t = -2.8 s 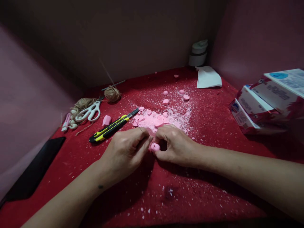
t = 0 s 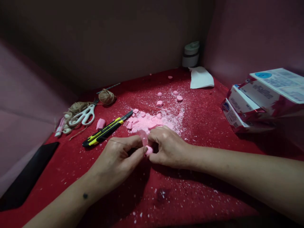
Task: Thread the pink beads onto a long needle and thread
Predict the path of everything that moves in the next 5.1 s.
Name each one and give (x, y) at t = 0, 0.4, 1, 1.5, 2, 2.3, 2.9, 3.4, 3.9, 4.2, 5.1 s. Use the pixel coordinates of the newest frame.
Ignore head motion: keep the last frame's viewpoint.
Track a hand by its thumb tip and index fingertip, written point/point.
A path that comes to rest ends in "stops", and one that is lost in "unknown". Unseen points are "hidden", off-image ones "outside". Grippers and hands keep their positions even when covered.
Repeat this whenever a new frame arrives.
long thin needle-like stick: hidden (127, 136) (132, 150) (128, 107) (131, 134) (131, 133) (130, 133) (129, 133) (130, 133) (102, 106) (122, 107)
left hand: (146, 146)/(145, 158) (145, 144)/(146, 149) (144, 149)/(140, 161) (144, 139)/(143, 144) (147, 144)/(147, 150) (145, 146)/(139, 157) (147, 147)/(143, 158) (144, 146)/(142, 155) (144, 144)/(143, 152) (150, 143)/(149, 152) (150, 150)/(147, 160)

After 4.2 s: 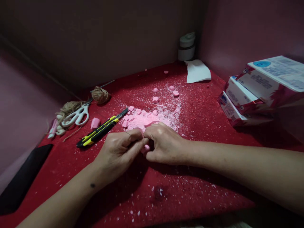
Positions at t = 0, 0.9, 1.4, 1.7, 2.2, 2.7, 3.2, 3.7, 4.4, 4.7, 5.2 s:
long thin needle-like stick: (90, 104) (113, 105) (154, 86) (124, 131) (124, 131) (121, 133) (119, 135) (123, 137) (129, 141) (123, 133) (124, 134)
left hand: (145, 141)/(145, 150) (146, 148)/(143, 158) (146, 148)/(142, 159) (141, 141)/(136, 153) (142, 142)/(138, 152) (141, 142)/(136, 155) (144, 141)/(141, 151) (139, 142)/(137, 150) (143, 149)/(141, 157) (140, 142)/(139, 150) (140, 144)/(139, 150)

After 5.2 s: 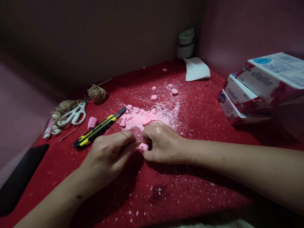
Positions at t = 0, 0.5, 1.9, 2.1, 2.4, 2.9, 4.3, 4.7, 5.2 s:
long thin needle-like stick: (122, 133) (123, 131) (119, 111) (117, 113) (132, 100) (81, 112) (111, 101) (116, 97) (118, 101)
left hand: (138, 143)/(137, 150) (138, 142)/(137, 150) (143, 139)/(143, 146) (141, 141)/(140, 149) (144, 144)/(142, 153) (134, 139)/(135, 145) (141, 140)/(145, 149) (141, 143)/(143, 153) (141, 141)/(143, 149)

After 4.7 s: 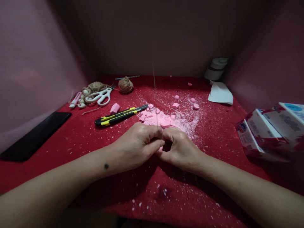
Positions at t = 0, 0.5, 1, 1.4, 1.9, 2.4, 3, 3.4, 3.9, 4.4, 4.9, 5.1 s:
long thin needle-like stick: (155, 95) (154, 98) (149, 87) (159, 92) (164, 118) (174, 100) (163, 95) (151, 93) (171, 93) (158, 80) (133, 94) (130, 97)
left hand: (162, 141)/(161, 150) (162, 139)/(161, 146) (159, 135)/(160, 141) (160, 142)/(160, 149) (162, 142)/(162, 148) (160, 143)/(164, 150) (164, 141)/(164, 150) (164, 133)/(165, 140) (161, 135)/(159, 141) (166, 135)/(164, 143) (160, 130)/(160, 138) (157, 128)/(157, 135)

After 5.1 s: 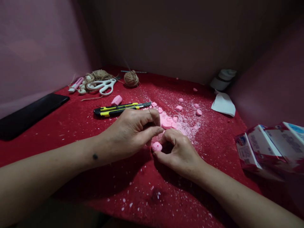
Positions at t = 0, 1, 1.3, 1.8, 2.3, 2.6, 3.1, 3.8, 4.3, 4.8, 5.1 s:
long thin needle-like stick: (139, 90) (138, 81) (125, 80) (119, 69) (86, 84) (119, 77) (143, 92) (199, 97) (193, 96) (188, 94) (183, 94)
left hand: (161, 128)/(159, 134) (159, 138)/(160, 144) (159, 130)/(159, 136) (161, 129)/(161, 135) (159, 118)/(158, 123) (156, 126)/(154, 134) (160, 135)/(154, 144) (159, 142)/(157, 150) (162, 141)/(158, 147) (163, 143)/(159, 151) (160, 139)/(156, 144)

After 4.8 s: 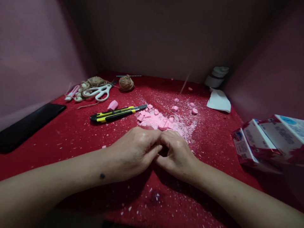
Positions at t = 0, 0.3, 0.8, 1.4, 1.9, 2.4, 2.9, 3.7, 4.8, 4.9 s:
long thin needle-like stick: (180, 95) (175, 95) (170, 94) (166, 83) (194, 91) (202, 92) (203, 90) (151, 90) (162, 101) (145, 103)
left hand: (159, 145)/(156, 153) (156, 141)/(152, 147) (157, 141)/(152, 147) (158, 145)/(154, 152) (158, 145)/(155, 152) (158, 146)/(155, 153) (159, 144)/(155, 153) (159, 145)/(157, 152) (157, 141)/(153, 147) (157, 142)/(152, 148)

